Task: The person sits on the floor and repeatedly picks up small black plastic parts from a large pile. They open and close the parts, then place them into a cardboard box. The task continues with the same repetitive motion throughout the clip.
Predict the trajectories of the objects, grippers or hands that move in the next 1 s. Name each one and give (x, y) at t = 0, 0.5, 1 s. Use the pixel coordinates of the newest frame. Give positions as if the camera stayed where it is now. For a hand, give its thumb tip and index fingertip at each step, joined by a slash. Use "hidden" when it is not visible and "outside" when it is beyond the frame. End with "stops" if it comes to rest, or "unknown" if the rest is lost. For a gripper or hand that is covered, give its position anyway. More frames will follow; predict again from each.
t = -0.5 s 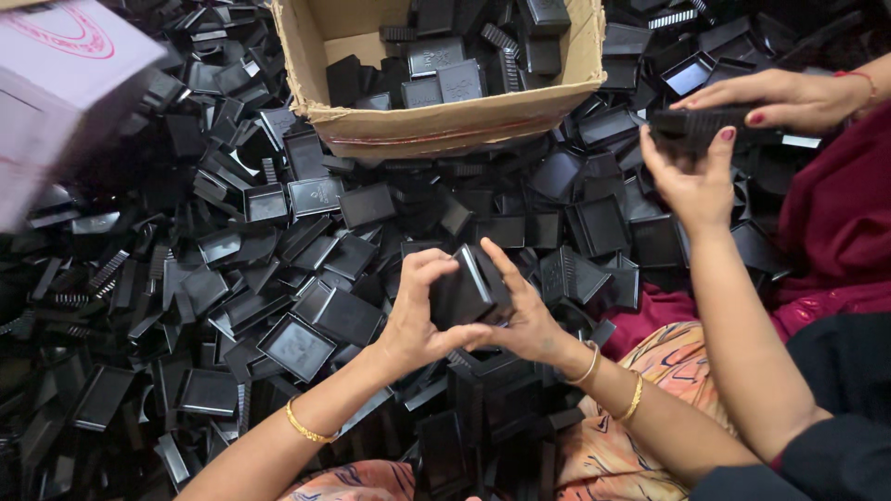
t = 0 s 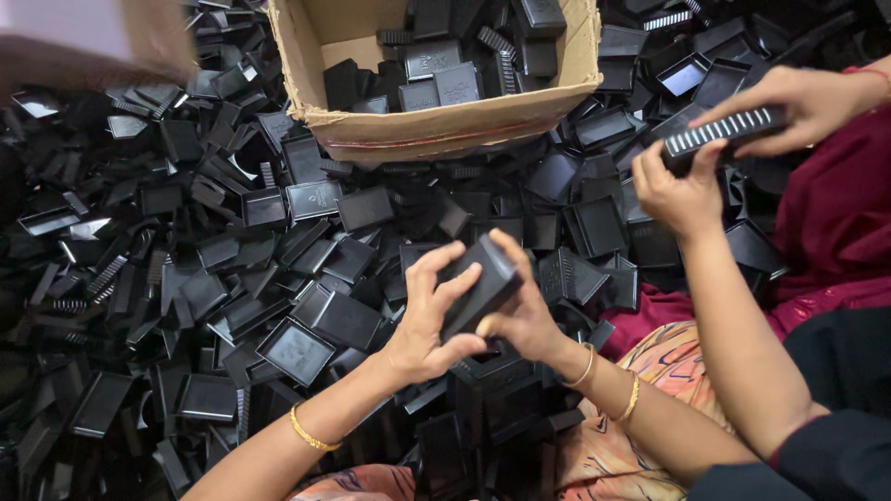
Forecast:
black ribbed plastic case: (477, 285) (451, 257) (398, 100)
left hand: (485, 348)/(472, 277) (420, 284)/(400, 242) (380, 290)/(364, 262)
right hand: (480, 333)/(500, 238) (505, 248)/(501, 231) (425, 249)/(428, 213)

